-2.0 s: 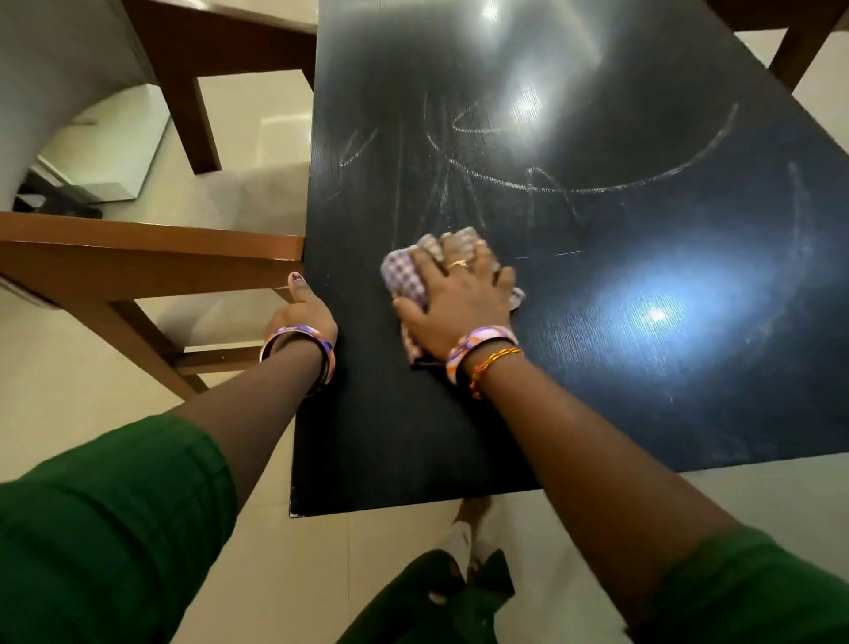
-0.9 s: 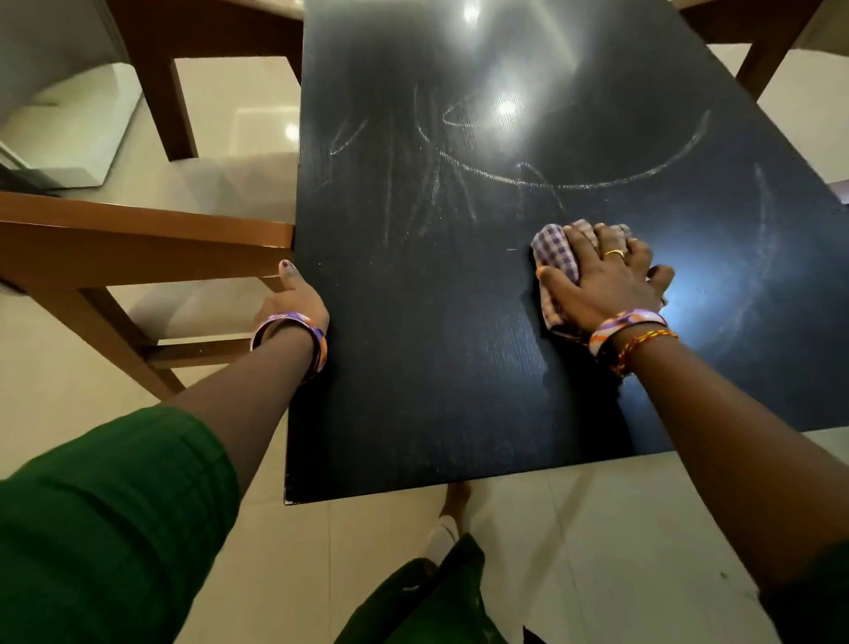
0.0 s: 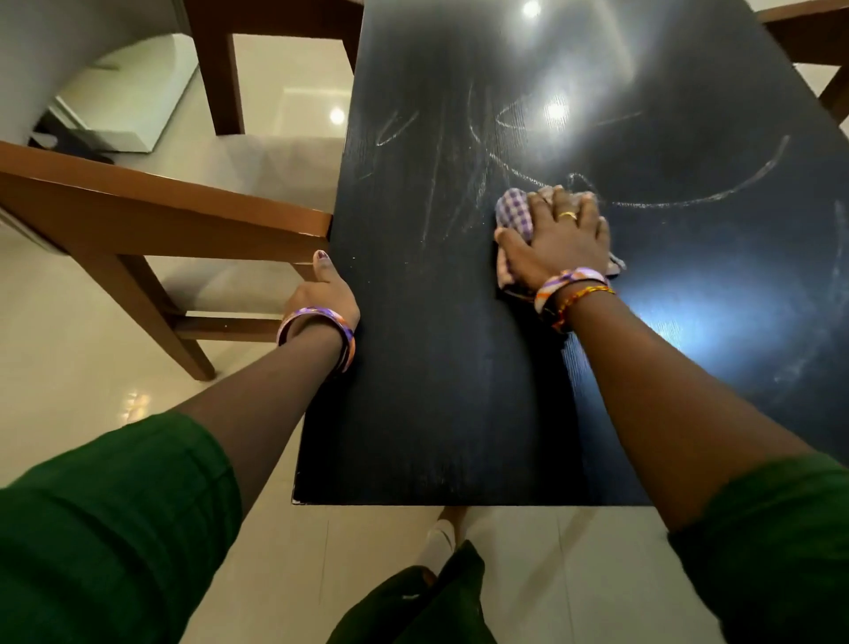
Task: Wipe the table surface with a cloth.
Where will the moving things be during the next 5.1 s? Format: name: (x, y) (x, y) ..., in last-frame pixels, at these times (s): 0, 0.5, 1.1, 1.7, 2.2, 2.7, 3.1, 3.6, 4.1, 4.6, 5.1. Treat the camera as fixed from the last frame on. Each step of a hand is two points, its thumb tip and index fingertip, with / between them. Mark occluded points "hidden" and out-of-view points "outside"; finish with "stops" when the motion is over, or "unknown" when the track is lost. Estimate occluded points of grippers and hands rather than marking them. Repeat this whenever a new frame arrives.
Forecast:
purple checkered cloth: (547, 239) (613, 250) (486, 295) (432, 289) (498, 200) (617, 140) (506, 156) (468, 124) (485, 95) (421, 107) (386, 166)
left hand: (319, 251)/(327, 302) (321, 249)/(334, 302) (319, 249)/(329, 303) (319, 253)/(330, 305) (347, 220)/(325, 214) (334, 160)/(330, 180) (332, 160)/(332, 185) (332, 155)/(327, 181) (332, 156)/(330, 181) (338, 151)/(335, 181) (325, 155)/(318, 191)
right hand: (503, 227)/(532, 191) (584, 228)/(606, 204) (464, 281)/(469, 235) (405, 288)/(408, 241) (467, 187)/(478, 157) (593, 114)/(614, 98) (497, 143)/(494, 114) (443, 112)/(443, 87) (455, 88)/(455, 66) (394, 101)/(387, 75) (361, 150)/(347, 123)

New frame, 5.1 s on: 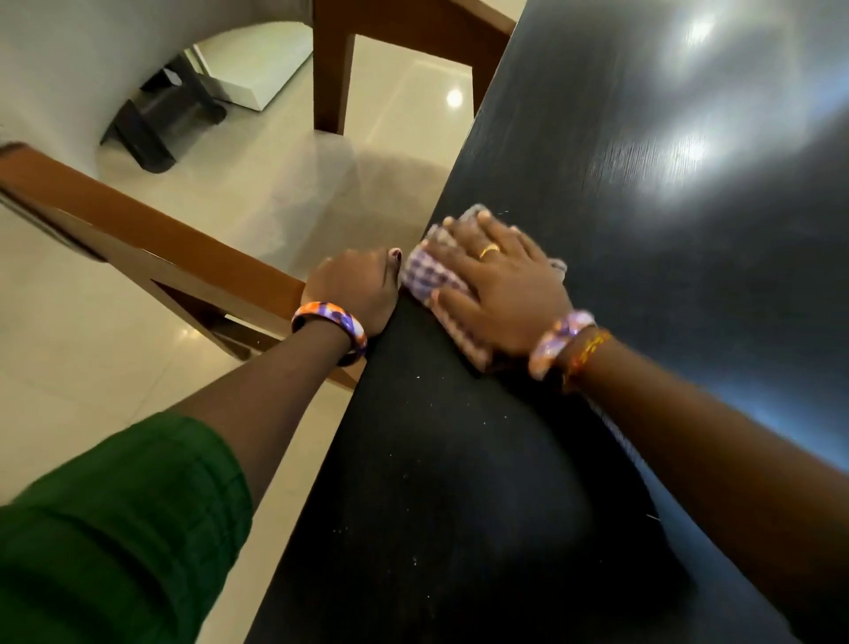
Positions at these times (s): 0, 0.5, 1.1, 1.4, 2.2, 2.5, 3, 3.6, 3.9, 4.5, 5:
purple checkered cloth: (468, 279) (464, 325) (488, 279) (577, 163) (473, 272) (460, 351) outside outside outside outside outside
left hand: (399, 243)/(380, 273) (399, 262)/(392, 279) (402, 257)/(384, 293) (402, 257)/(384, 289) (381, 260)/(386, 294) (381, 299)/(385, 286) (495, 561)/(479, 470) (524, 633)/(520, 543) (529, 637)/(521, 543) (531, 637)/(520, 545) (518, 627)/(496, 534)
right hand: (442, 259)/(439, 209) (420, 328)/(423, 274) (446, 267)/(467, 216) (547, 129)/(583, 118) (431, 253)/(452, 208) (416, 344)/(428, 285) outside/(622, 593) outside outside outside outside

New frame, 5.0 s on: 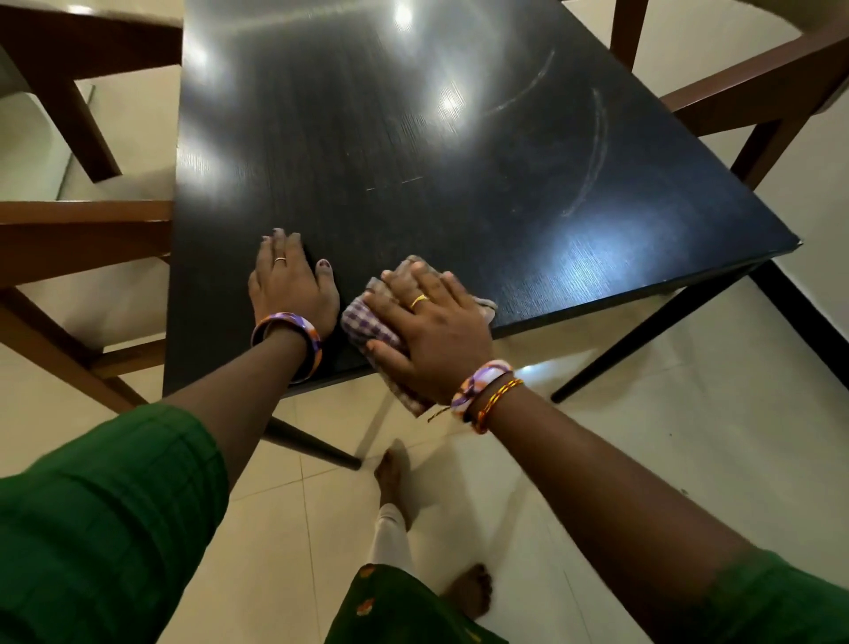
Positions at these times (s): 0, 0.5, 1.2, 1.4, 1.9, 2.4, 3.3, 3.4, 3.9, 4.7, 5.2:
purple checkered cloth: (405, 329) (475, 246) (424, 198) (383, 250) (335, 191) (583, 161) (488, 172) (492, 167) (581, 80) (492, 93) (522, 52)
left hand: (316, 259)/(283, 229) (318, 258)/(278, 232) (318, 259)/(280, 231) (317, 257)/(279, 230) (278, 213)/(262, 190) (392, 147)/(383, 122) (436, 137)/(424, 111) (440, 136)/(429, 110) (449, 110)/(422, 86) (413, 110)/(372, 93) (414, 111)/(371, 101)
right hand: (386, 333)/(392, 288) (442, 235)/(459, 197) (377, 198)/(391, 164) (362, 237)/(367, 195) (303, 185)/(312, 152) (555, 141)/(588, 127) (465, 156)/(484, 126) (477, 148)/(494, 117) (557, 63)/(572, 49) (470, 88)/(464, 67) (487, 46)/(490, 31)

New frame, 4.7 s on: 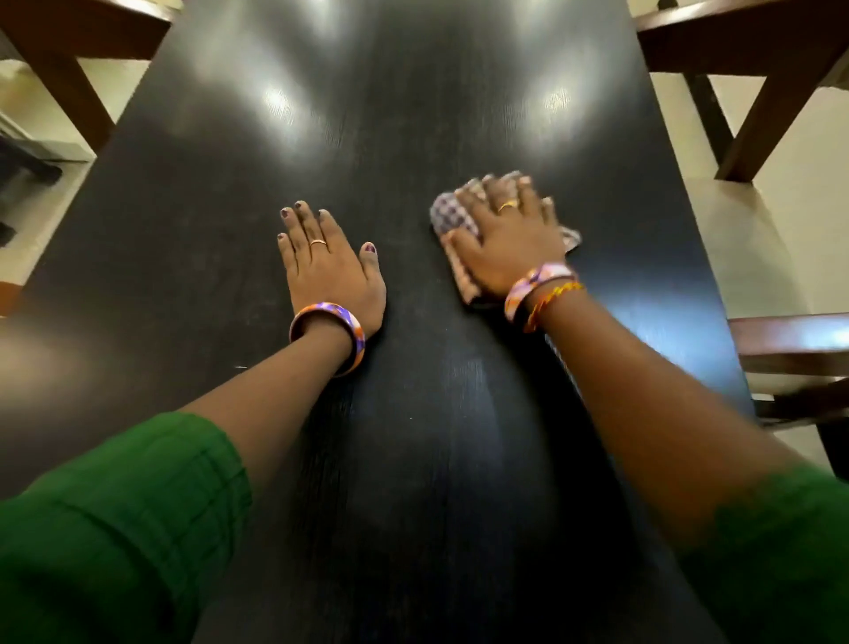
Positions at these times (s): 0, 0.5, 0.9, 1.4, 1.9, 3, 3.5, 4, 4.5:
purple checkered cloth: (491, 235) (563, 175) (506, 235) (297, 219) (334, 97) (293, 152) (351, 228) (624, 307) (662, 381)
left hand: (360, 245)/(314, 207) (364, 245)/(316, 213) (353, 238)/(319, 203) (182, 175)/(160, 144) (169, 167)/(147, 136) (147, 228)/(114, 194) (204, 269)/(170, 233) (377, 317)/(348, 267) (548, 427)/(524, 353)
right hand: (456, 227)/(466, 185) (512, 160)/(531, 131) (474, 211)/(495, 174) (256, 220)/(266, 179) (274, 80)/(304, 64) (251, 143)/(271, 111) (310, 219)/(329, 179) (585, 286)/(612, 243) (633, 368)/(662, 319)

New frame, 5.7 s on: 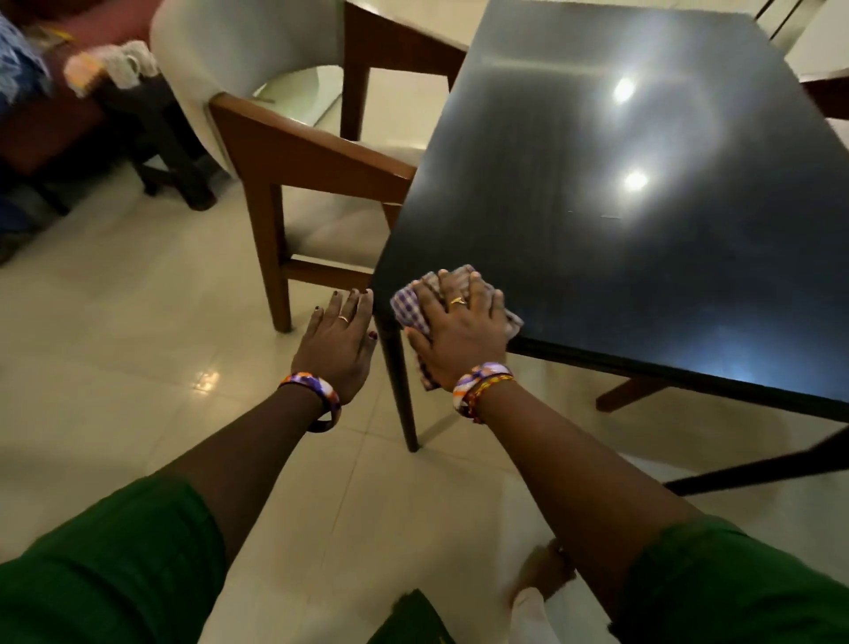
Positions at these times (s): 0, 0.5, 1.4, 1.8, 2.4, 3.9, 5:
purple checkered cloth: (444, 319) (659, 340) (605, 201) (639, 138) (584, 164) outside outside
left hand: (371, 325)/(366, 283) (489, 286)/(468, 250) (512, 192)/(481, 169) (498, 138)/(476, 117) (504, 157)/(486, 139) outside outside
right hand: (406, 323)/(419, 278) (634, 329)/(635, 286) (595, 184)/(601, 157) (613, 115)/(629, 100) (572, 152)/(576, 132) outside outside

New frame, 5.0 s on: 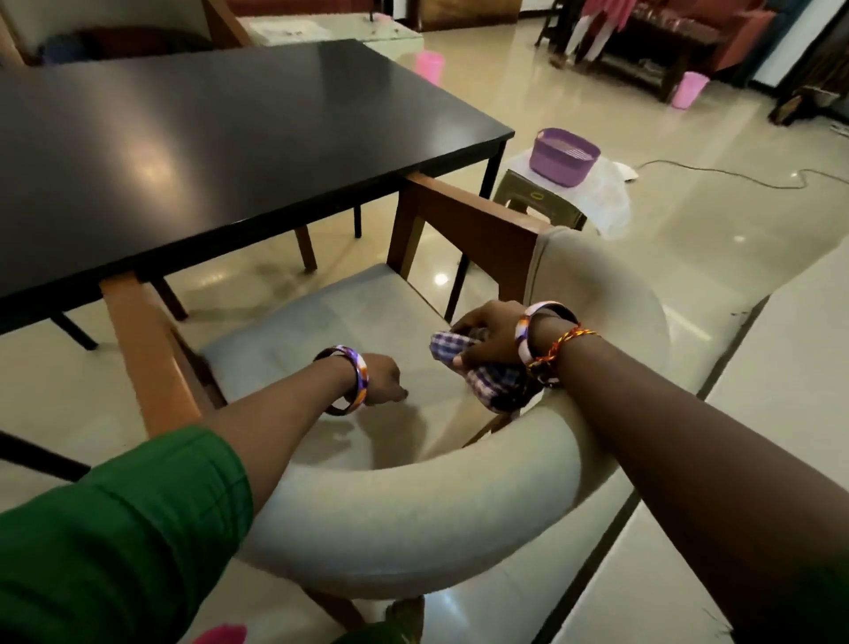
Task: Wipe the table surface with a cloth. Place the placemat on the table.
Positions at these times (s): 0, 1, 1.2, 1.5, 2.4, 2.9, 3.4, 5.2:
purple checkered cloth: (486, 368) (604, 172) (605, 170) (599, 138) (562, 164) (568, 156) stops
purple plastic basket: (564, 157) (564, 157) (564, 157) (564, 157) (562, 146) (555, 156) (551, 155) (594, 113)
white floral placemats: (584, 189) (584, 189) (584, 189) (584, 189) (584, 189) (576, 190) (570, 198) (561, 49)
left hand: (403, 390)/(386, 394) (575, 175)/(557, 183) (576, 173)/(559, 184) (578, 142)/(564, 155) (570, 153)/(556, 158) (566, 170)/(555, 174) (565, 175)/(551, 176) (554, 65)/(555, 80)
right hand: (454, 354)/(452, 330) (592, 157)/(577, 153) (592, 154)/(578, 151) (590, 130)/(580, 127) (559, 159)/(548, 160) (606, 168)/(609, 161) (604, 173)/(598, 170) (577, 25)/(575, 25)

